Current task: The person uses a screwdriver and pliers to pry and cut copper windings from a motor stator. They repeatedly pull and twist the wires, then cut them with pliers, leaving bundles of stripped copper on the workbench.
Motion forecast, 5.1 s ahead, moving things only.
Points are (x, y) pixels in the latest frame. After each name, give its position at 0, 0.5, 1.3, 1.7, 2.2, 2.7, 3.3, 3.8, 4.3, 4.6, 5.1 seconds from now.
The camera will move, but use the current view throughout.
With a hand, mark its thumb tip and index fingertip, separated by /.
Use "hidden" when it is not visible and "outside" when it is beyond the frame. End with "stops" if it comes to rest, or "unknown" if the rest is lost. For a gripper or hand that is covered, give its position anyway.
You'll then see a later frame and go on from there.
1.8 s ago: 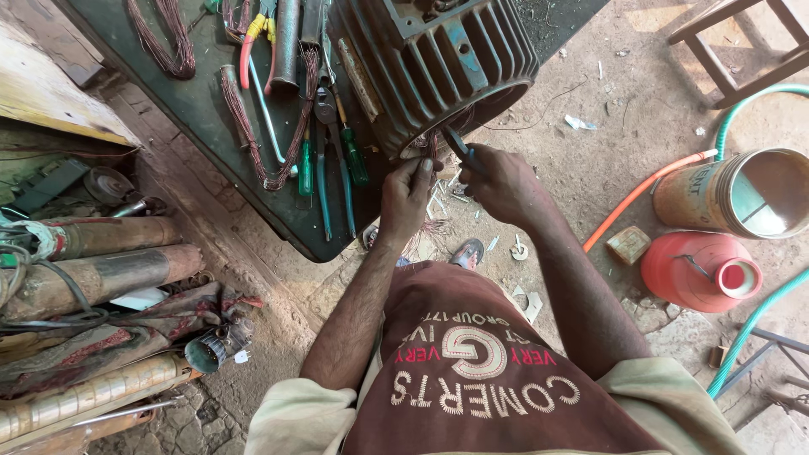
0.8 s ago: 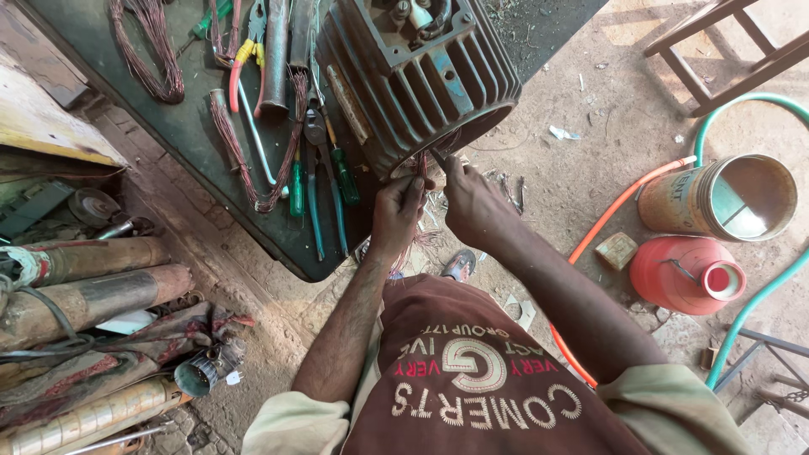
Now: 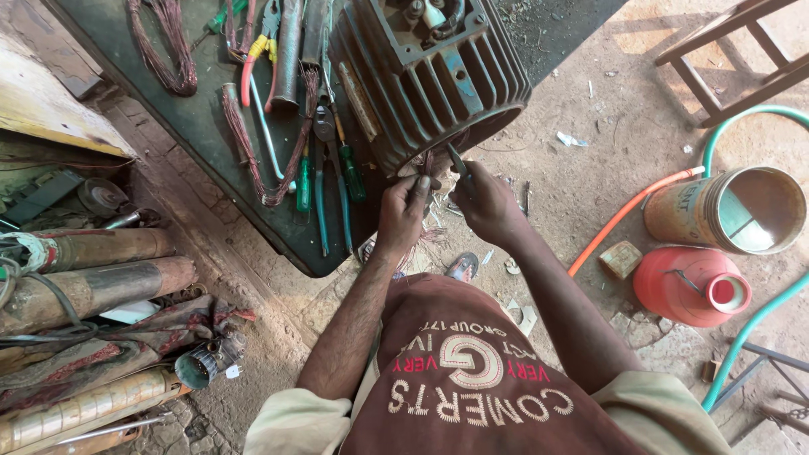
left hand: (427, 177)/(438, 187) (420, 174)/(423, 179) (428, 192)/(422, 165) (443, 199)/(431, 176) (436, 193)/(426, 181) (434, 195)/(426, 176) (435, 194)/(426, 181) stops
right hand: (454, 194)/(461, 171) (449, 191)/(454, 187) (465, 188)/(467, 191) (470, 189)/(467, 169) (464, 183)/(464, 167) (463, 185)/(459, 177) (469, 180)/(464, 174) (469, 177)/(464, 169) (471, 176)/(458, 172) (471, 175)/(463, 169) (448, 181)/(454, 202)

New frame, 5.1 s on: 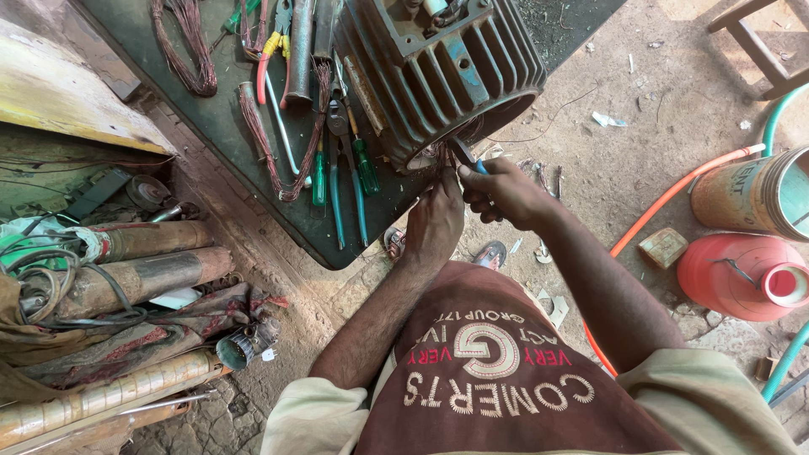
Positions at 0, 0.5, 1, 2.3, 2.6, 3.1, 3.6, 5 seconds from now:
blue-handled cutting pliers: (470, 159) (472, 157) (473, 151) hidden (483, 171) (491, 194) (532, 217) hidden
bundle of copper winding wires: (447, 159) (448, 158) (447, 159) (442, 172) (448, 171) (445, 165) (430, 140) (416, 193)
left hand: (455, 190)/(446, 173) (452, 187)/(446, 174) (449, 188)/(442, 160) (446, 194)/(445, 163) (447, 189)/(448, 174) (450, 191)/(452, 191) (442, 150)/(446, 156) (417, 227)/(436, 222)
right hand: (465, 171)/(471, 192) (465, 176)/(471, 189) (481, 173)/(487, 178) (456, 143)/(452, 138) (480, 188)/(492, 193) (493, 217)/(504, 226) (536, 241)/(538, 243) (391, 205)/(406, 197)

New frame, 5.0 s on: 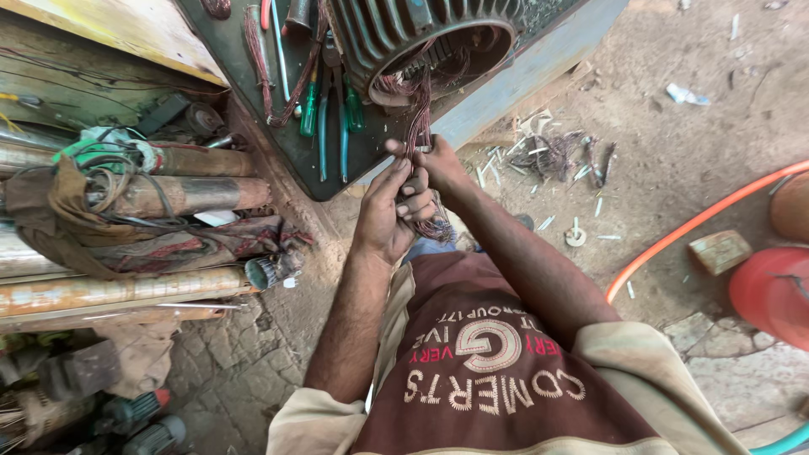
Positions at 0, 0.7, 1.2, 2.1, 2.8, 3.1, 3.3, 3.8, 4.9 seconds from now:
bundle of copper winding wires: (418, 136) (427, 116) (436, 141) (426, 138) (423, 140) (412, 134) (411, 132) (412, 142) (399, 139)
left hand: (402, 162)/(422, 160) (386, 160)/(409, 157) (434, 162)/(450, 171) (419, 159)/(443, 143) (431, 159)/(426, 144) (424, 157)/(433, 150) (420, 153)/(433, 151) (410, 144)/(424, 155) (378, 139)/(402, 127)
right hand: (398, 149)/(419, 148) (467, 113)/(473, 118) (467, 155)/(485, 129) (434, 140)/(439, 113) (445, 153)/(453, 143) (416, 155)/(422, 149) (413, 162)/(420, 154) (447, 154)/(455, 142) (393, 140)/(401, 133)

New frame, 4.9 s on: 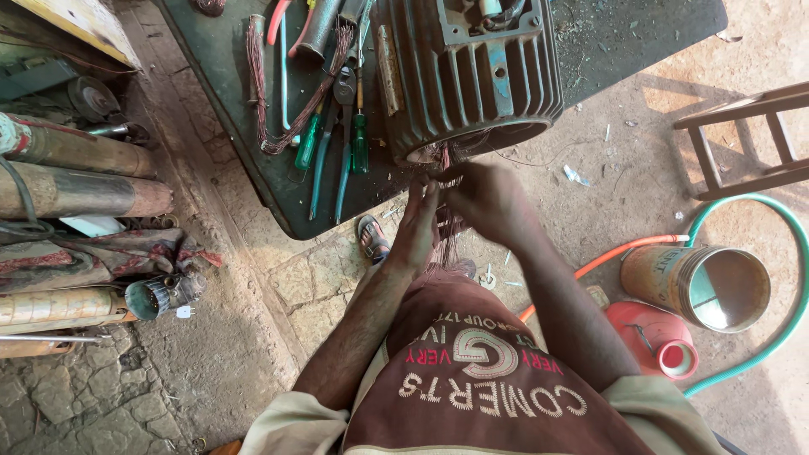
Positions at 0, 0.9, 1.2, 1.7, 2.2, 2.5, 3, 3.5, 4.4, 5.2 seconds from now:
bundle of copper winding wires: (446, 190) (452, 193) (452, 190) (446, 185) (445, 182) (446, 186) (442, 187) (445, 181) (448, 183) (442, 173)
left hand: (429, 189)/(440, 174) (455, 192)/(458, 195) (455, 195)/(458, 193) (456, 201)/(455, 195) (447, 198)/(450, 199) (443, 197)/(448, 202) (452, 200)/(452, 196) (443, 195)/(455, 197) (450, 201)/(456, 201) (463, 202)/(454, 191)
right hand: (446, 192)/(449, 185) (460, 205)/(467, 206) (471, 201)/(473, 195) (457, 164)/(465, 166) (484, 172)/(469, 172) (528, 191)/(510, 188) (480, 212)/(470, 202) (477, 171)/(485, 180) (461, 157)/(462, 158) (500, 284)/(493, 290)

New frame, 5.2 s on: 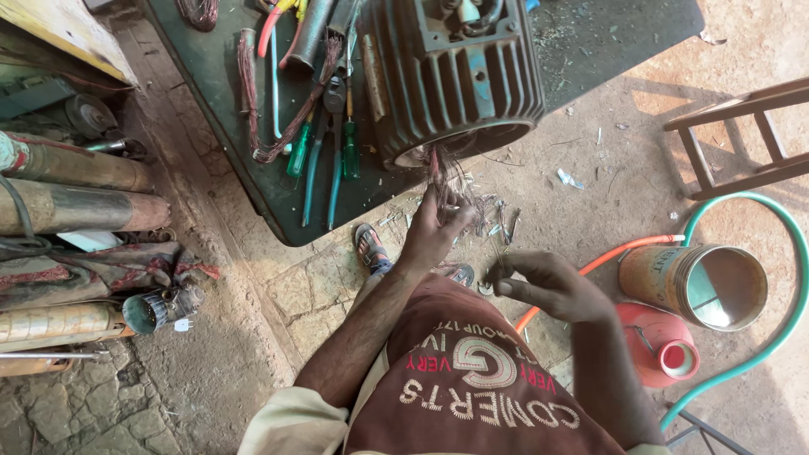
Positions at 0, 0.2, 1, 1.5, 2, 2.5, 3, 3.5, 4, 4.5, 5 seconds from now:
bundle of copper winding wires: (446, 181) (446, 175) (456, 169) (473, 191) (457, 200) (464, 170) (453, 166) (447, 171) (451, 173) (473, 225) (498, 227)
left hand: (467, 208)/(458, 198) (468, 202)/(453, 189) (465, 178)/(473, 194) (487, 252)/(473, 222) (484, 246)/(487, 245) (475, 231)/(481, 198) (493, 228)/(478, 228) (494, 231)/(483, 231) (503, 222)/(485, 221) (476, 203)/(469, 197) (513, 169)/(495, 160)
right hand: (505, 288)/(498, 294) (537, 261)/(530, 265) (536, 209)/(517, 229) (539, 291)/(532, 283) (537, 290)/(537, 278) (577, 240)/(560, 237) (553, 215)/(536, 226) (548, 207)/(535, 220) (554, 195)/(542, 208) (477, 193)/(466, 168) (511, 197)/(493, 201)

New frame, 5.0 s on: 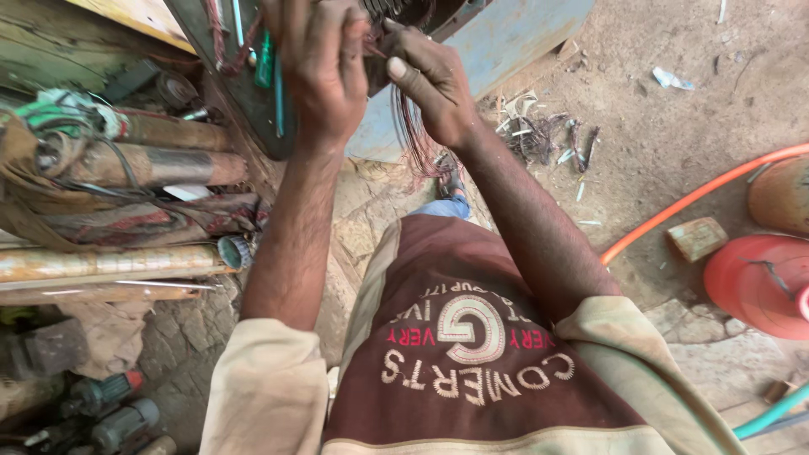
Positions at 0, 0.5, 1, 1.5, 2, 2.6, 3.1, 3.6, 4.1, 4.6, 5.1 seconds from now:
bundle of copper winding wires: (404, 107) (409, 41) (405, 86) (410, 79) (402, 63) (397, 79) (392, 78) (387, 92) (390, 76) (365, 82) (368, 58)
left hand: (358, 18)/(357, 18) (354, 29)/(352, 38) outside outside (433, 117)/(448, 108) (391, 149)/(399, 158) (344, 91)/(368, 132) (379, 141)/(355, 90) (475, 176)/(447, 111) (396, 130)/(404, 120) (391, 61)/(424, 48)
right hand: (393, 63)/(393, 77) (396, 71)/(403, 84) (422, 53)/(412, 90) (426, 54)/(417, 88) (510, 9)/(489, 31) (396, 136)/(394, 125) (383, 124)/(394, 122) (429, 76)/(442, 51) (410, 88)/(413, 83) (422, 33)/(426, 35) (419, 82)/(420, 53)

